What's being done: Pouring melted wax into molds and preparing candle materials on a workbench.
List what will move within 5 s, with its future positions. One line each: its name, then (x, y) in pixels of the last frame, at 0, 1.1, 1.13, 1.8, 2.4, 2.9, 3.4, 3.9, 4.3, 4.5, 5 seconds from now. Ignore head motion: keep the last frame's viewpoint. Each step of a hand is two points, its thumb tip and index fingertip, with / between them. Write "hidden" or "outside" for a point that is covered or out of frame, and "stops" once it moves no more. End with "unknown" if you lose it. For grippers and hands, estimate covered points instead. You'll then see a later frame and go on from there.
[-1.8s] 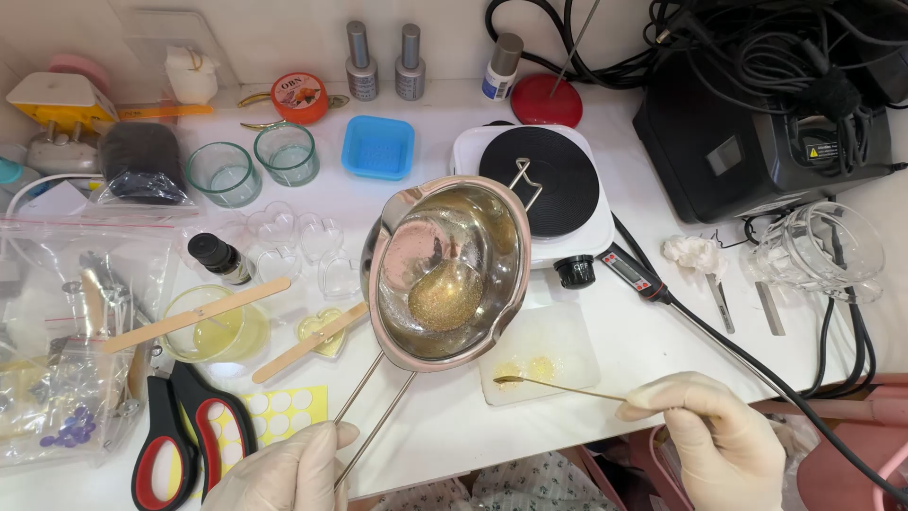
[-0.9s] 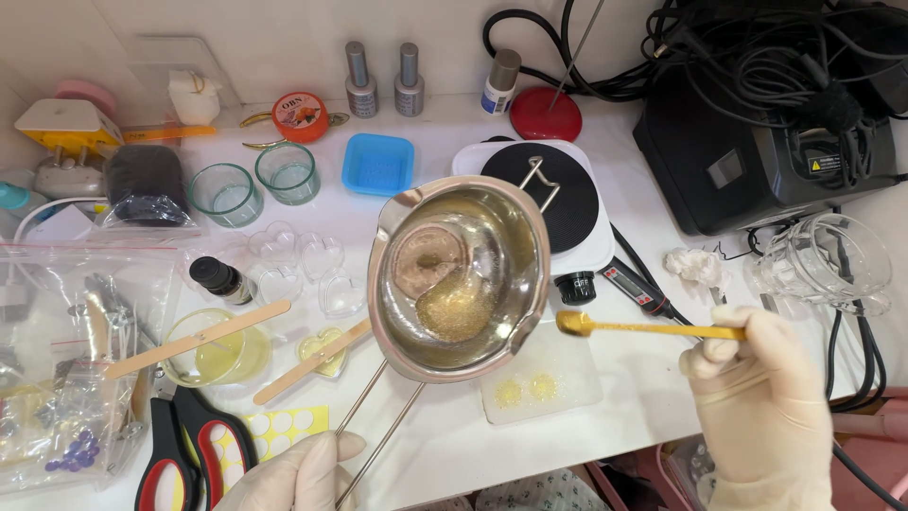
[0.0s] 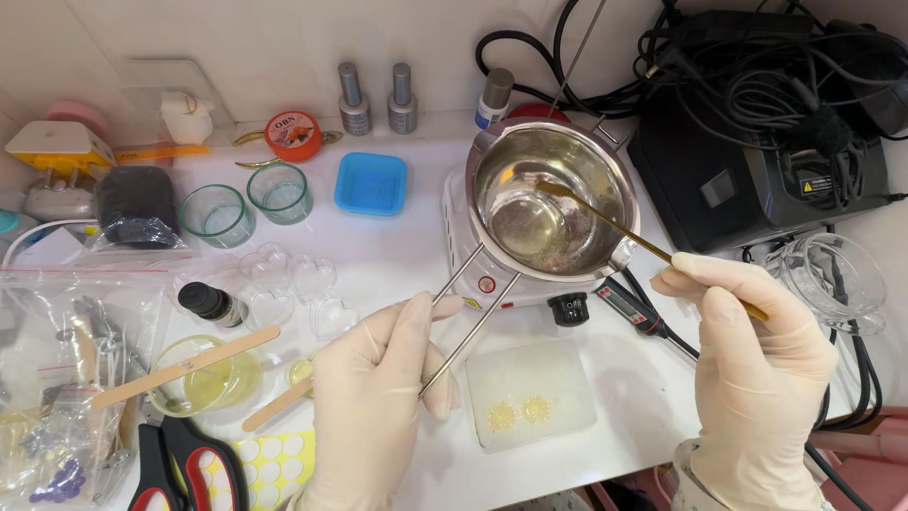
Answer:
steel melting pot with wire handle: (550, 203) (568, 183) stops
long gold spoon: (648, 247) (604, 219) stops
left hand: (420, 311)/(459, 312) (441, 304)/(474, 268) (440, 304)/(472, 266) (377, 331)/(421, 312) (492, 468)/(473, 379) (500, 454)/(476, 352) stops
right hand: (705, 304)/(692, 268) (692, 236)/(661, 194) (691, 236)/(661, 194) (711, 277)/(694, 267) (574, 363)/(566, 341) (579, 360)/(564, 348) (588, 358)/(577, 337) stops

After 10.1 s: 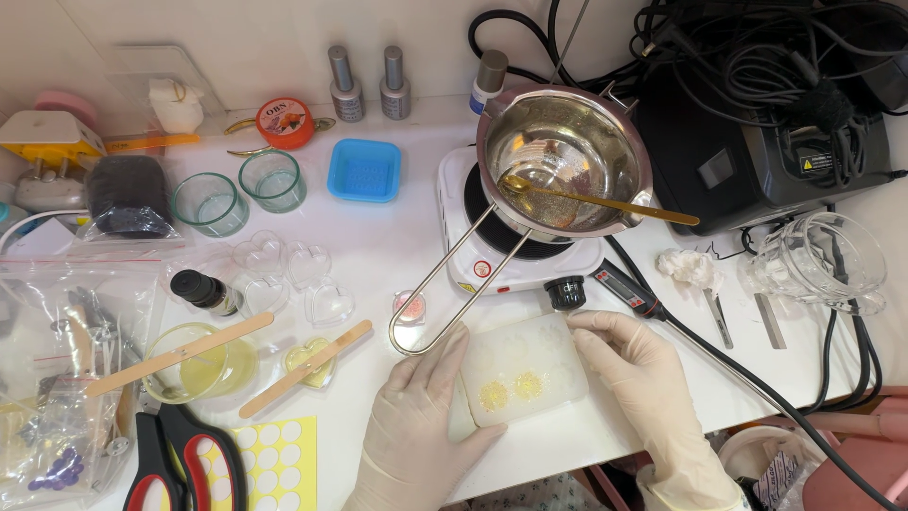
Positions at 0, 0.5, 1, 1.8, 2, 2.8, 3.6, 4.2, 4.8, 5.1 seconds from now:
translucent silicone mold: (525, 370) (524, 370) (531, 367) (559, 373) stops
digital probe thermometer: (626, 288) (626, 288) (626, 288) (626, 288) (626, 288) (626, 288) (632, 293) (612, 339) stops
thin flat metal blade: (769, 321) (769, 321) (769, 321) (769, 321) (769, 321) (769, 318) hidden hidden (705, 418) (613, 367)
left hand: (495, 429)/(463, 333) (496, 429)/(463, 333) (516, 416)/(507, 316) (556, 401)/(551, 315) (555, 402)/(550, 315) (553, 404)/(554, 319) (555, 409)/(556, 322) stops
right hand: (582, 342)/(571, 324) (591, 340)/(569, 325) (601, 333)/(572, 323) (654, 328)/(633, 319) (782, 329)/(786, 328) (777, 352)/(778, 342) (756, 474)/(783, 403) (763, 435)/(760, 402) (742, 446)/(739, 427) (642, 392)/(638, 372)

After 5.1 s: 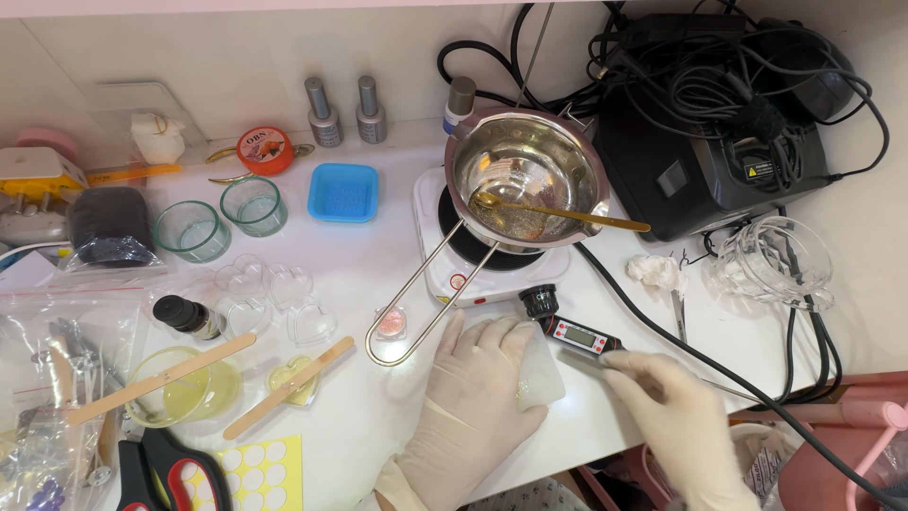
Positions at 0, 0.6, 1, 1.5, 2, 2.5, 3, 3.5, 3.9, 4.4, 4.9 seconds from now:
steel melting pot with wire handle: (525, 180) (525, 180) (525, 180) (525, 180) (525, 180) (525, 180) (525, 180) (525, 180) (525, 180) (534, 184) (543, 200)
long gold spoon: (562, 213) (562, 213) (562, 213) (562, 213) (562, 213) (562, 213) (570, 210) (565, 208) (574, 202) (623, 201) (625, 184)
translucent silicone mold: (536, 372) (536, 372) (536, 372) (536, 372) (506, 376) (504, 394) stops
digital probe thermometer: (582, 338) (574, 303) (587, 297) (596, 287) (585, 297) stops
thin flat metal blade: (585, 361) (544, 318) (533, 320) (520, 324) (508, 327) stops
left hand: (536, 403)/(530, 323) (535, 406)/(531, 321) (532, 407)/(528, 325) (534, 414)/(526, 320) (476, 465)/(447, 356) (474, 451)/(434, 368) (494, 439)/(460, 339) (492, 441)/(463, 342) (503, 448)/(444, 339) (406, 297)/(457, 297) (465, 289)/(491, 334)
right hand: (614, 384)/(610, 366) (571, 334)/(570, 309) (595, 322)/(603, 286) (599, 318)/(602, 272) (570, 359)/(557, 338) (641, 274)/(667, 207) (628, 234)/(622, 184) (614, 226)/(607, 187) (614, 223)/(606, 193) (658, 207)/(653, 190) (689, 201)/(671, 179)

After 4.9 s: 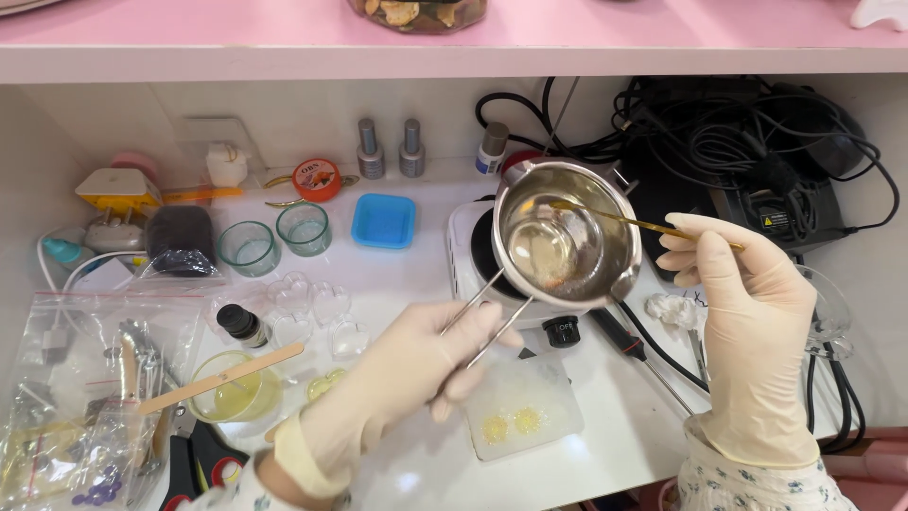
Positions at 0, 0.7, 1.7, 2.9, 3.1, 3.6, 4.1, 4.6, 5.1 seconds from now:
steel melting pot with wire handle: (566, 234) (488, 330) (484, 356) (509, 377) (505, 376) stops
long gold spoon: (643, 224) (594, 299) (575, 355) (576, 342) (569, 345) (564, 348) (559, 356) (553, 360) (547, 371)
left hand: (493, 308)/(514, 351) (408, 495)/(423, 498) outside outside outside outside outside outside outside
right hand: (701, 242)/(684, 222) (646, 314)/(635, 297) (633, 372)/(618, 354) (623, 315)/(604, 317) (617, 317)/(600, 320) (611, 321)/(595, 326) (607, 327)/(591, 330) (599, 332)/(585, 336) (593, 335)/(576, 340)

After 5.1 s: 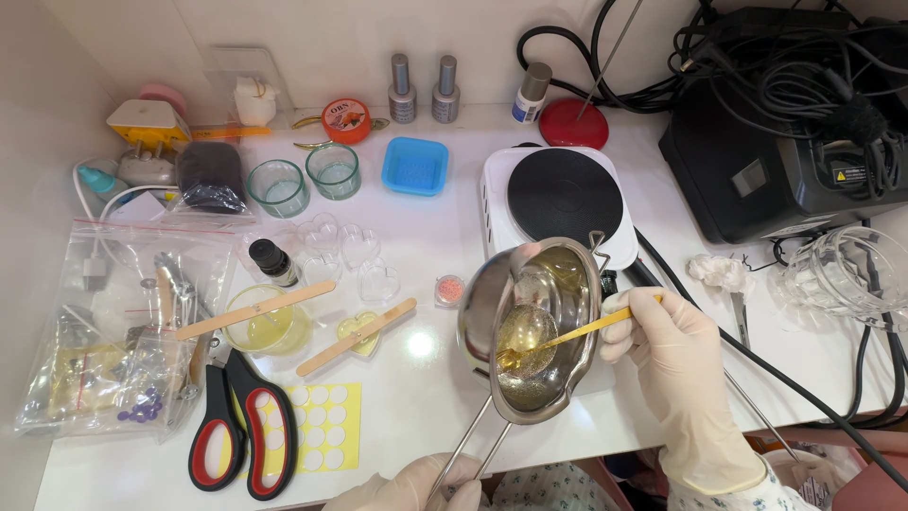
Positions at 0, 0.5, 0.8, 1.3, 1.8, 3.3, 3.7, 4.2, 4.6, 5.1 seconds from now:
steel melting pot with wire handle: (532, 331) (482, 327) (420, 303) (400, 302) (407, 304) (418, 307) (418, 307) (445, 317) (484, 336) (486, 332)
long gold spoon: (582, 331) (605, 325) (624, 319) (601, 327) (599, 328) (590, 354) (590, 358) (650, 328) (580, 348) (569, 355)
left hand: (463, 496)/(462, 475) (421, 500)/(429, 484) (372, 493)/(383, 477) (360, 499)/(374, 486) (362, 500)/(375, 486) (368, 500)/(381, 482) (368, 500)/(381, 484) (385, 505)/(392, 485) (398, 508)/(407, 492) outside/(436, 506)
right hand: (637, 295)/(617, 300) (670, 290)/(649, 293) (692, 291)/(670, 291) (661, 305)/(642, 305) (660, 306)/(640, 307) (656, 359)/(651, 357) (654, 367)/(651, 359) (737, 316)/(714, 310) (644, 351)/(628, 345) (635, 347)/(620, 345)

